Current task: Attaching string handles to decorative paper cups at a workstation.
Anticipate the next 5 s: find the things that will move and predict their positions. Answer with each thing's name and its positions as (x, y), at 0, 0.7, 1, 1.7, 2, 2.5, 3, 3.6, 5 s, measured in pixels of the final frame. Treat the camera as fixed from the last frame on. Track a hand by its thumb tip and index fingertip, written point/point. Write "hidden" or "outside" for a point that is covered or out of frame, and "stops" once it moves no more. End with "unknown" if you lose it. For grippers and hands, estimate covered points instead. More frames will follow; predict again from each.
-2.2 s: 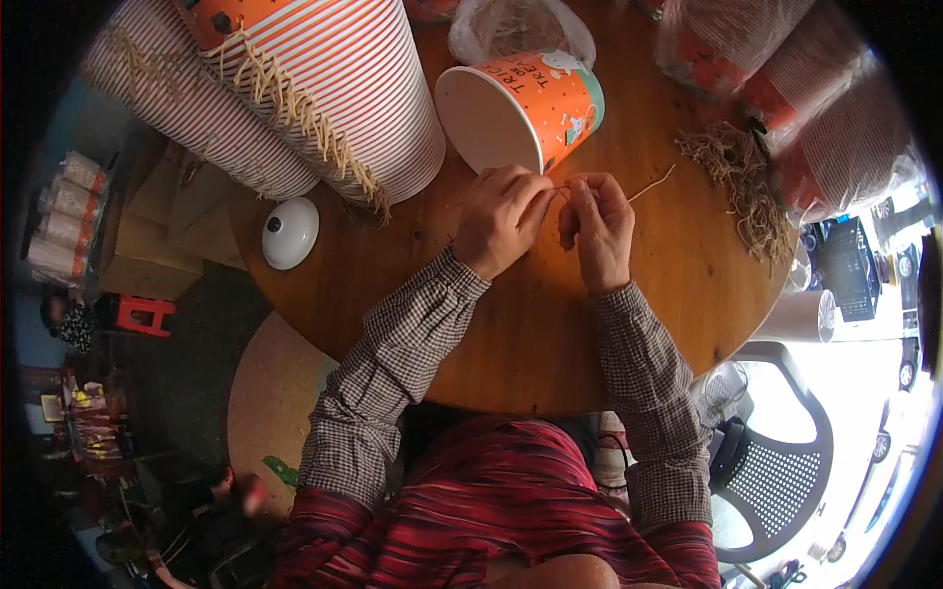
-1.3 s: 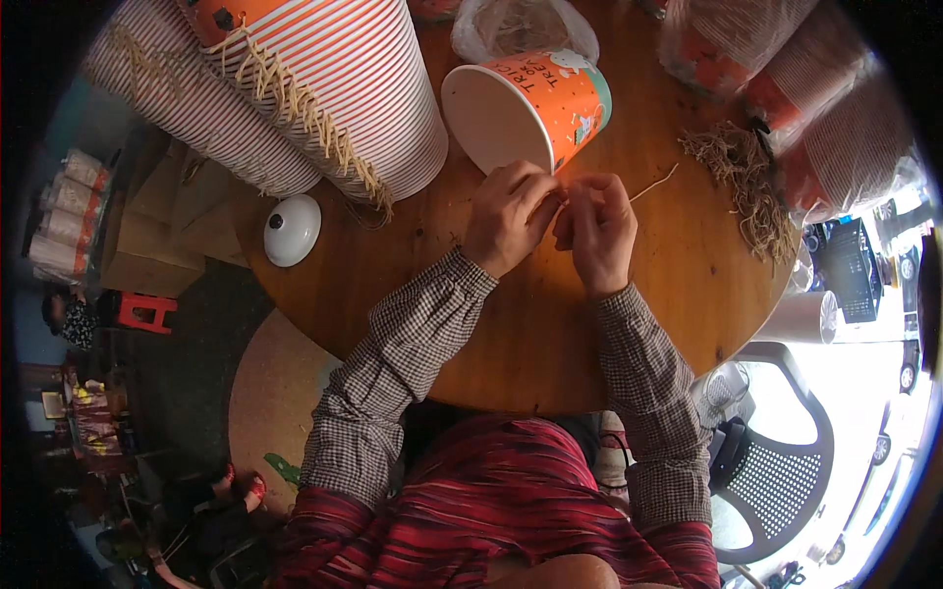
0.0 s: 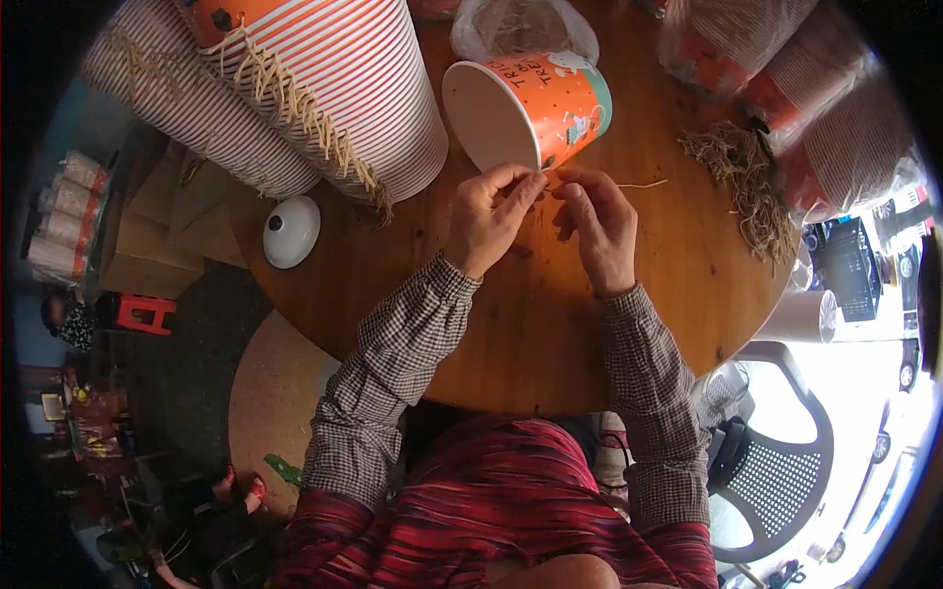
tan twine string: (619, 186) (609, 183) (577, 186) (608, 182) (614, 183) (617, 184) stops
left hand: (544, 177)/(543, 181) (542, 177)/(541, 175) (541, 183)/(539, 165) (543, 176)/(547, 183) (546, 186)/(550, 192) (548, 196)/(551, 201) (540, 182)/(547, 185) (540, 184)/(543, 185) (542, 189)/(541, 182)
right hand: (573, 186)/(566, 170) (560, 193)/(557, 190) (583, 182)/(583, 183) (557, 206)/(557, 193) (558, 206)/(559, 192) (561, 199)/(564, 189) (563, 189)/(556, 183) (554, 198)/(561, 194) (556, 199)/(559, 193)

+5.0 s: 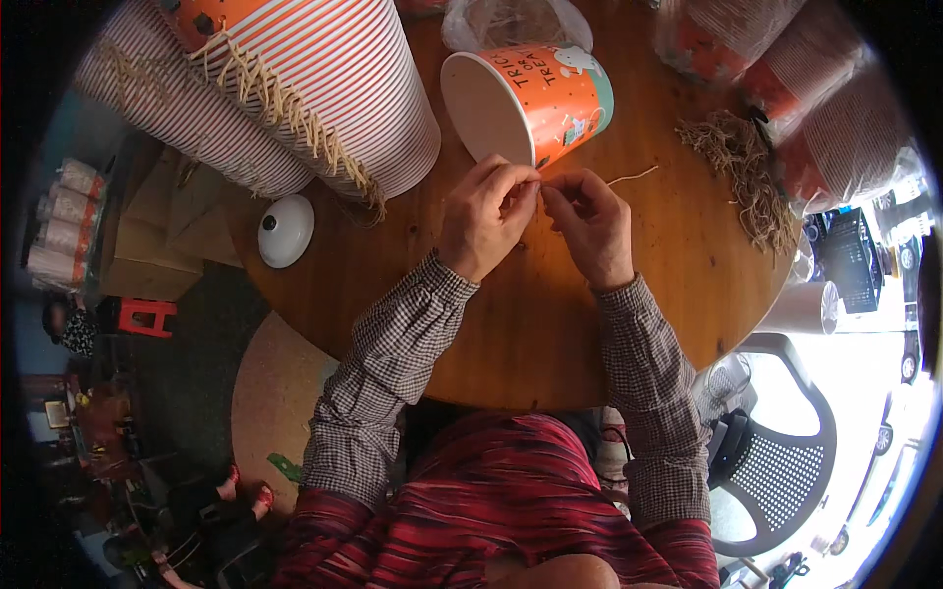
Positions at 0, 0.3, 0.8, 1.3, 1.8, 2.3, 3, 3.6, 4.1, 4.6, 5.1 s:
tan twine string: (610, 181) (609, 181) (612, 182) (611, 184) (549, 201) (609, 184) (548, 198) (530, 180) (540, 186) (593, 197) (532, 193)
left hand: (536, 181)/(534, 175) (537, 183)/(532, 179) (528, 172)/(534, 175) (535, 179)/(543, 185) (521, 169)/(536, 171) (529, 177)/(541, 179) (526, 171)/(529, 170) (507, 159)/(509, 158) (528, 176)/(526, 170) (531, 181)/(525, 180) (511, 162)/(507, 154)
right hand: (550, 191)/(553, 185) (548, 193)/(552, 186) (547, 191)/(548, 186) (551, 188)/(547, 186) (559, 186)/(561, 177) (550, 194)/(555, 183) (564, 188)/(568, 181) (548, 189)/(547, 188) (554, 191)/(556, 191) (538, 209)/(547, 205) (532, 206)/(527, 189)

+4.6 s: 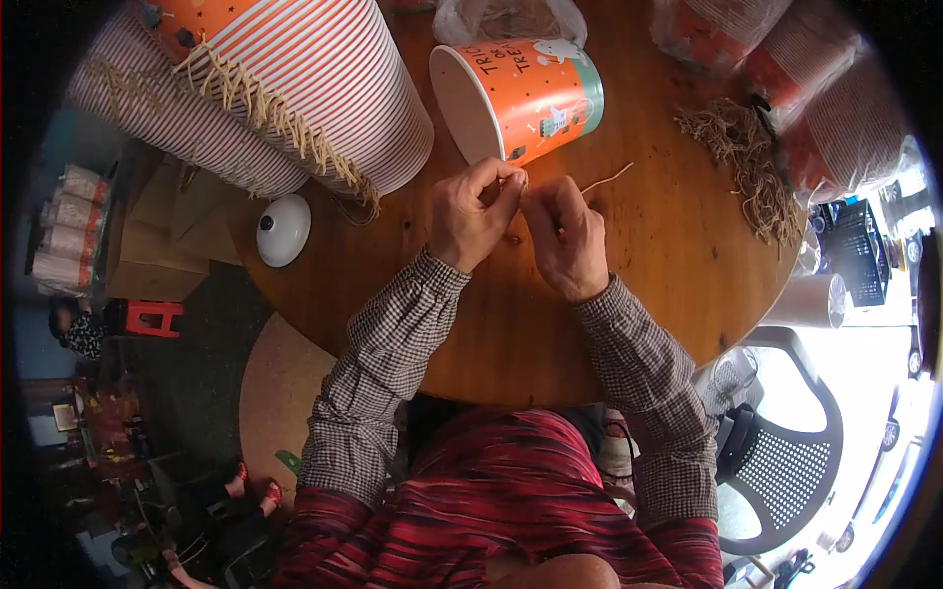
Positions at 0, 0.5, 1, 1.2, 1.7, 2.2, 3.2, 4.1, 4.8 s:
orange Halloween paper cup: (516, 99) (521, 92) (517, 92) (517, 91) (518, 90) (568, 114) (505, 96) (505, 94) (498, 100)
tan twine string: (586, 188) (524, 186) (512, 212) (504, 223) (473, 229) (540, 231) (508, 196) (488, 200) (493, 228)
left hand: (522, 174)/(516, 174) (501, 155)/(496, 147) (519, 170)/(524, 177) (520, 167)/(526, 176) (466, 139)/(483, 143) (499, 150)/(499, 145) (482, 144)/(507, 140) (479, 150)/(498, 155) (486, 148)/(495, 148)
right hand: (529, 202)/(538, 198) (523, 199)/(518, 182) (522, 196)/(517, 159) (520, 198)/(519, 164) (490, 268)/(487, 259) (476, 290)/(472, 280) (526, 234)/(522, 226) (490, 219)/(491, 222) (495, 256)/(501, 256)

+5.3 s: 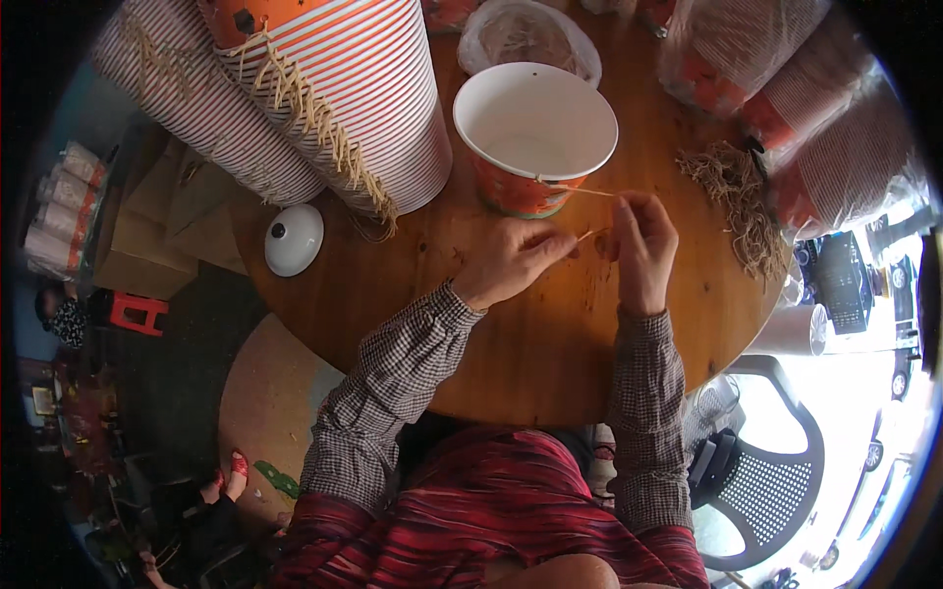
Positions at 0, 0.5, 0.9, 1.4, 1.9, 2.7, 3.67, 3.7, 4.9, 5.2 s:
orange Halloween paper cup: (533, 137) (576, 130) stops
tan twine string: (604, 194) (601, 234) (595, 198) (602, 200) (599, 204) stops
left hand: (571, 238)/(570, 246) (571, 250)/(571, 254) (564, 240)/(561, 241) (533, 223)/(528, 230) (524, 222)/(520, 231) (530, 224)/(519, 237) (528, 220)/(518, 229) (527, 219)/(516, 231) (524, 233)/(520, 227) (521, 229)/(521, 220)
right hand: (621, 199)/(614, 204) (686, 189)/(689, 179) (611, 207)/(597, 202) (564, 237)/(565, 228) (552, 235)/(547, 233) (549, 236)/(544, 235) (541, 237)/(542, 243) stops

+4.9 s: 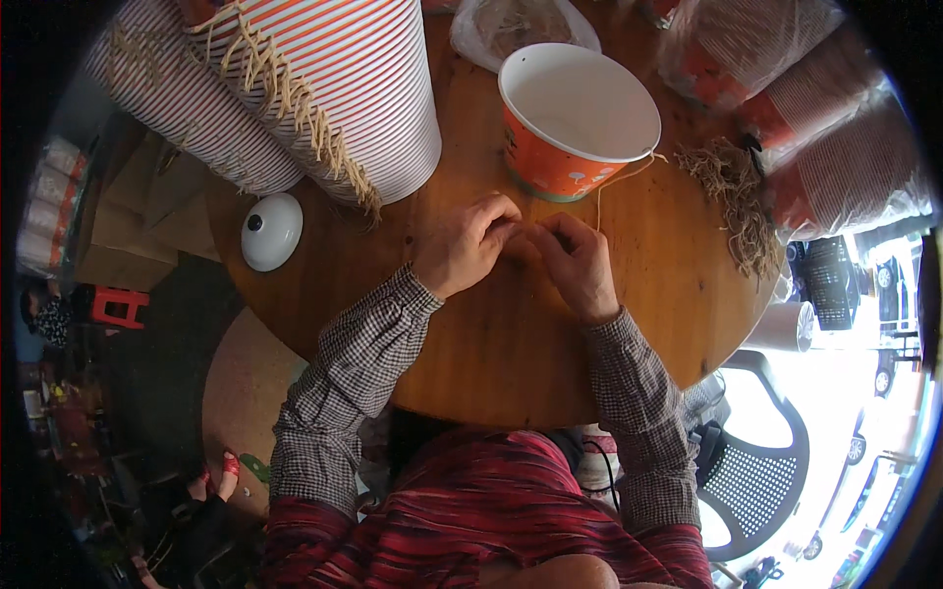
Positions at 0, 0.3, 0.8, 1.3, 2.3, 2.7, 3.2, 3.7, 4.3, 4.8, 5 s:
orange Halloween paper cup: (576, 121) (576, 121) (581, 120) (555, 122) (538, 120) (538, 120) (540, 120) (538, 119) (542, 118) (543, 117) (530, 121)
tan twine string: (598, 203) (602, 203) (607, 196) (573, 189) (580, 197) (577, 199) (577, 198) (576, 198) (576, 202) (568, 195) (561, 201)
left hand: (517, 226)/(513, 220) (513, 222)/(514, 213) (550, 141)/(564, 123) (581, 167)/(584, 121) (551, 183)/(560, 171) (551, 188)/(560, 178) (554, 191)/(563, 181) (551, 190)/(560, 180) (556, 196)/(565, 187) (542, 208)/(564, 195) (542, 209)/(566, 192)
right hand: (536, 230)/(537, 237) (535, 234)/(535, 232) (535, 237)/(539, 230) (564, 210)/(562, 205) (585, 207)/(572, 214) (586, 207)/(571, 215) (583, 208)/(570, 216) (582, 210)/(570, 220) (581, 209)/(569, 223) (585, 204)/(570, 205) (582, 203)/(566, 206)

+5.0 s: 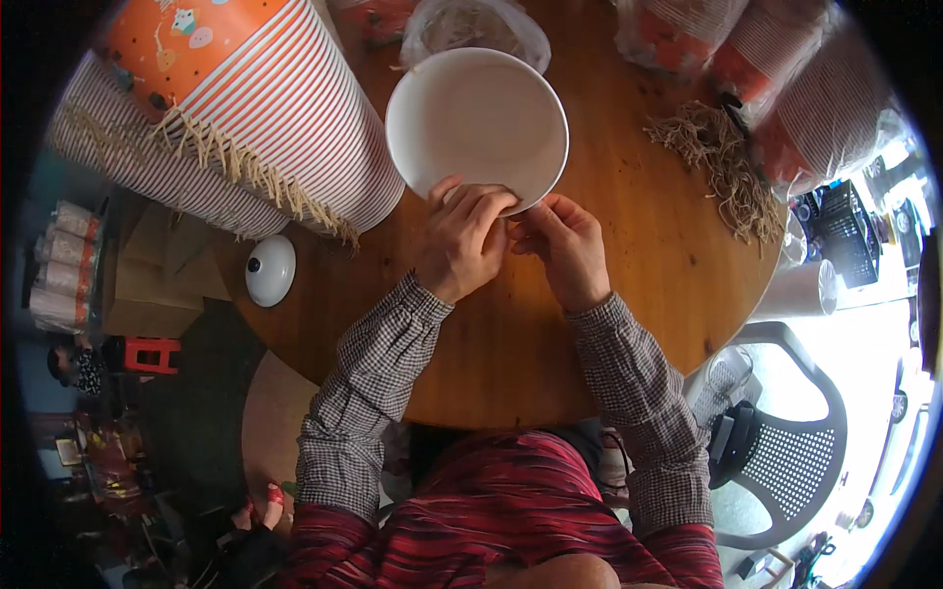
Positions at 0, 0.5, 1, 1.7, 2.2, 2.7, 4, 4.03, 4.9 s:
orange Halloween paper cup: (477, 130) (461, 152) (449, 158) (470, 149) (473, 143) (503, 155) (487, 147) (480, 148) (472, 166)
tan twine string: (517, 200) (533, 154) (461, 102) (483, 112) (481, 102) (451, 187) (499, 167) (494, 164) (517, 149)
left hand: (500, 212)/(516, 191) (509, 212)/(510, 204) (508, 217)/(506, 212) (485, 202)/(489, 203) (503, 236)/(507, 230) (511, 230)/(518, 228) (513, 221)/(516, 216) (513, 221)/(515, 216) (520, 250)/(524, 239)
right hand: (538, 199)/(526, 205) (531, 209)/(524, 211) (532, 203)/(527, 206) (520, 234)/(526, 231) (545, 217)/(539, 204) (495, 274)/(484, 264) (545, 208)/(546, 191) (547, 207)/(547, 190) (487, 228)/(469, 199)

